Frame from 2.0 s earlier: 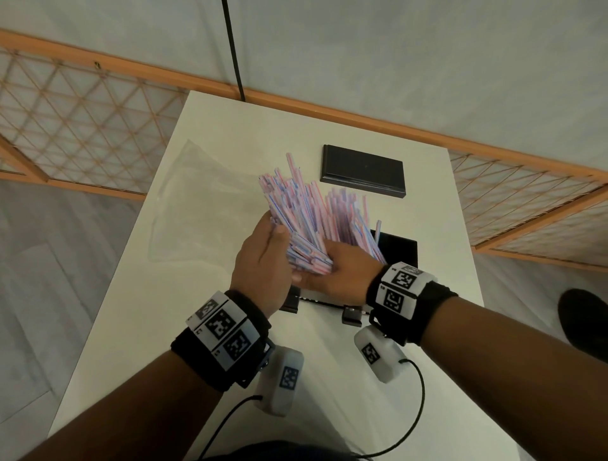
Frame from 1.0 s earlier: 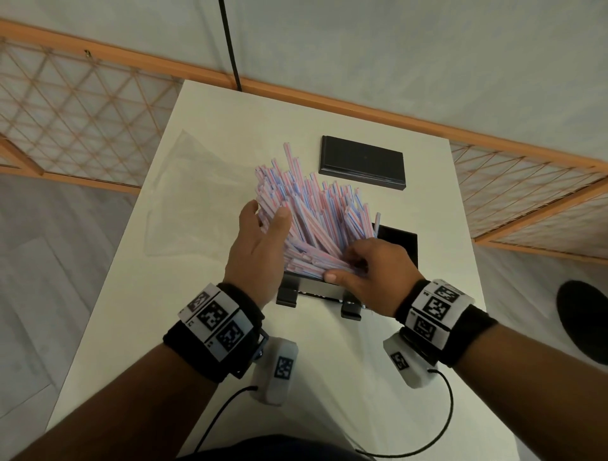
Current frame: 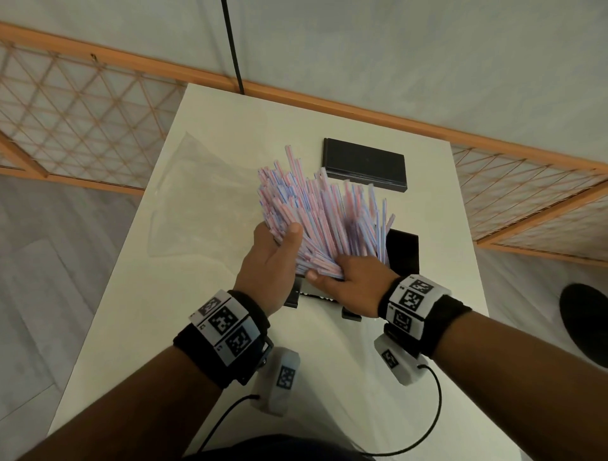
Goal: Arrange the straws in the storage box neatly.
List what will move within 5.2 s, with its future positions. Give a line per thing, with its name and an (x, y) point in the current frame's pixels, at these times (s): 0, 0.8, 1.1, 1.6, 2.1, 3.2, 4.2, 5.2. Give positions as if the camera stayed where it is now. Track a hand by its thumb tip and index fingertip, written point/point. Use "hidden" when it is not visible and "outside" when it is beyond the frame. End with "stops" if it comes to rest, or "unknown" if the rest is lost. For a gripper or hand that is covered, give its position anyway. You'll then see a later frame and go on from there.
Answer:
left hand: (297, 222)/(290, 224) (290, 217)/(291, 210) (277, 210)/(291, 222) (297, 224)/(282, 222) (302, 230)/(288, 234) (295, 233)/(289, 235) (299, 229)/(291, 231) (295, 235)/(278, 233)
right hand: (308, 274)/(332, 284) (298, 273)/(305, 268) (296, 277)/(313, 265) (333, 282)/(346, 270) (351, 256)/(368, 238) (373, 249)/(389, 258) (350, 274)/(339, 249) (338, 281)/(363, 289)

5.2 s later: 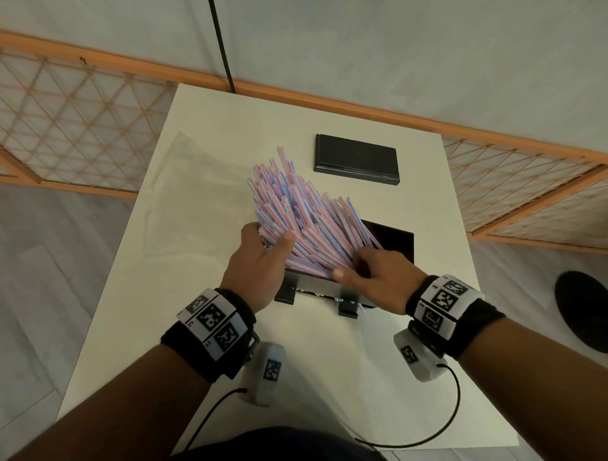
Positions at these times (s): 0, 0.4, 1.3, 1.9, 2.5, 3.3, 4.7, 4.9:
bundle of pink and blue striped straws: (308, 221) (304, 219) (306, 214) (306, 212) (314, 222) (316, 219) (319, 209) (316, 217)
left hand: (289, 228)/(272, 228) (289, 233)/(277, 232) (329, 244)/(285, 228) (327, 236)/(289, 224) (301, 228)/(279, 218) (313, 201)/(283, 199) (314, 214)/(264, 180) (298, 213)/(262, 199)
right hand: (333, 272)/(358, 280) (319, 287)/(335, 259) (314, 273)/(309, 251) (313, 269)/(327, 262) (335, 285)/(356, 281) (307, 280)/(319, 269) (313, 272)/(337, 251) (333, 266)/(363, 259)

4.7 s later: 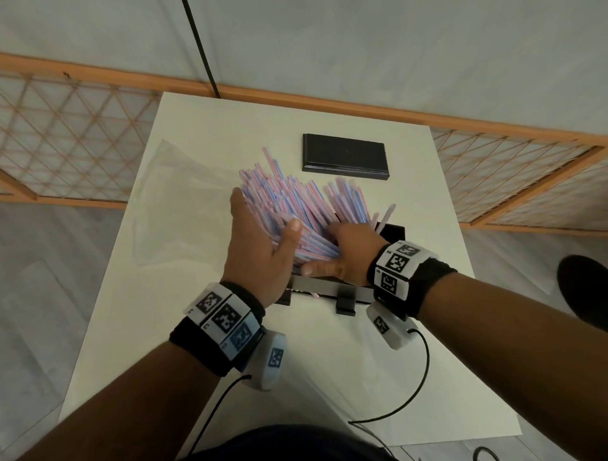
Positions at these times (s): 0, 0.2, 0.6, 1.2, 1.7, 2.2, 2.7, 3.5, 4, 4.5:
bundle of pink and blue striped straws: (302, 209) (300, 217) (300, 221) (300, 218) (300, 215) (299, 215) (300, 213) (300, 217) (302, 224) (308, 227)
left hand: (295, 215)/(245, 183) (280, 214)/(246, 203) (282, 217)/(266, 214) (286, 217)/(264, 210) (272, 210)/(245, 202) (275, 216)/(264, 195) (275, 216)/(253, 205) (273, 209)/(231, 181) (276, 212)/(218, 191) (285, 219)/(230, 197)
right hand: (300, 273)/(325, 250) (320, 265)/(350, 257) (302, 286)/(322, 278) (295, 290)/(301, 270) (293, 291)/(297, 268) (283, 287)/(296, 265) (291, 291)/(298, 271) (288, 271)/(307, 248) (326, 287)/(357, 283) (396, 241)/(415, 250)

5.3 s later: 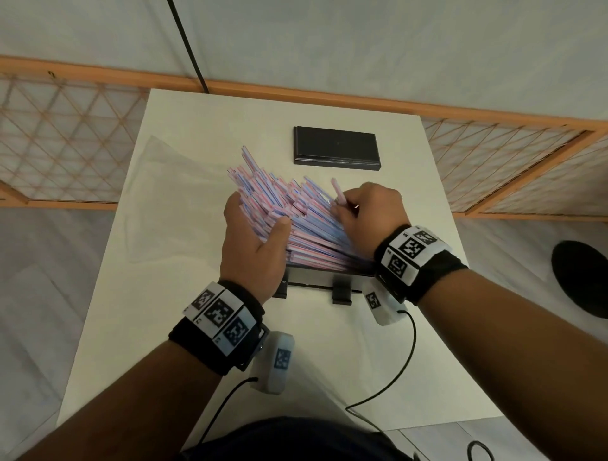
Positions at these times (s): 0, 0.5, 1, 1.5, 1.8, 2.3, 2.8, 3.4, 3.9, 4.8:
bundle of pink and blue striped straws: (295, 219) (294, 216) (295, 214) (293, 212) (292, 209) (297, 206) (296, 209) (295, 209) (295, 210) (306, 218)
left hand: (281, 218)/(254, 192) (281, 210)/(261, 196) (269, 200)/(230, 194) (240, 187)/(223, 188) (254, 192)/(240, 186) (260, 198)/(251, 191) (262, 203)/(257, 196) (267, 204)/(262, 197) (220, 188)/(235, 181) (259, 196)/(254, 198)
right hand: (335, 202)/(343, 212) (312, 270)/(331, 268) (295, 277)/(313, 263) (276, 272)/(288, 251) (273, 275)/(283, 255) (279, 274)/(294, 263) (282, 288)/(286, 259) (282, 286)/(292, 261) (277, 286)/(277, 250) (306, 280)/(324, 261)

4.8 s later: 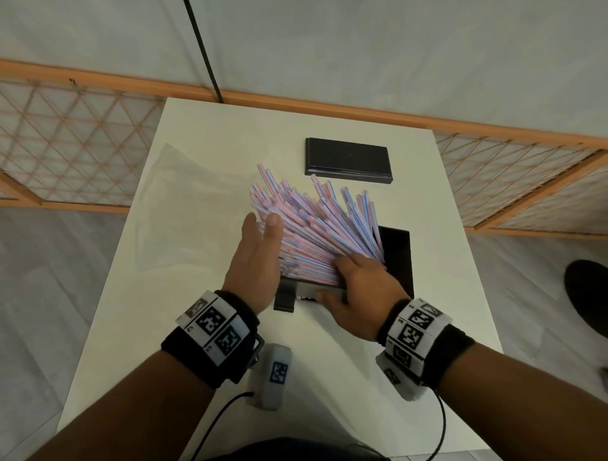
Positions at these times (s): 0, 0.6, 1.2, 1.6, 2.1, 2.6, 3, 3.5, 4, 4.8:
bundle of pink and blue striped straws: (318, 232) (317, 220) (319, 215) (314, 216) (308, 216) (306, 217) (305, 219) (308, 220) (304, 219) (321, 214)
left hand: (273, 210)/(266, 210) (290, 211)/(273, 206) (279, 213)/(263, 210) (278, 214)/(266, 212) (278, 211)/(261, 206) (264, 207)/(256, 203) (257, 206)/(246, 200) (265, 201)/(245, 192) (263, 200)/(258, 200) (287, 204)/(283, 204)
right hand: (316, 296)/(334, 276) (295, 272)/(311, 262) (278, 290)/(301, 254) (274, 297)/(285, 270) (283, 300)/(290, 245) (289, 288)/(289, 238) (289, 296)/(283, 267) (277, 290)/(292, 274) (283, 296)/(279, 239) (282, 275)/(288, 235)

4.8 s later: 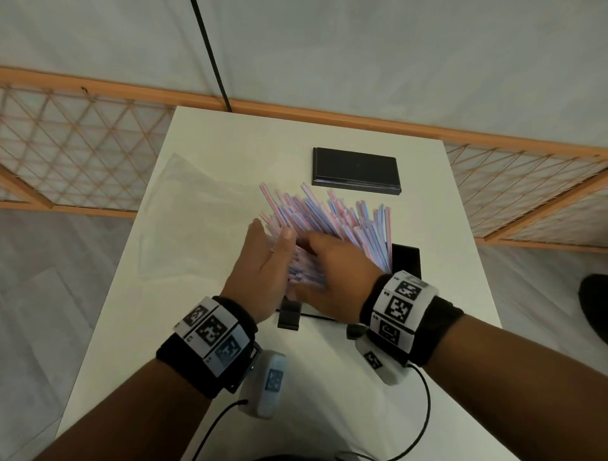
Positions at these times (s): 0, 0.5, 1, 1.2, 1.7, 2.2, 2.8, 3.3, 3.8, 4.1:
bundle of pink and blue striped straws: (328, 230) (331, 253) (326, 250) (325, 247) (326, 244) (329, 241) (328, 250) (331, 246) (326, 241) (328, 239)
left hand: (293, 221)/(288, 219) (298, 223)/(283, 218) (293, 229)/(260, 224) (293, 227)/(275, 228) (292, 225)/(281, 220) (279, 217)/(286, 224) (271, 225)/(281, 228) (283, 229)/(271, 231) (286, 227)/(281, 220) (290, 229)/(286, 220)
right hand: (286, 293)/(293, 250) (344, 317)/(364, 308) (323, 303)/(344, 303) (314, 295)/(336, 303) (309, 298)/(317, 293) (306, 294)/(331, 278) (319, 325)/(328, 302) (306, 313)/(340, 309) (303, 324)/(311, 287) (287, 311)/(300, 292)

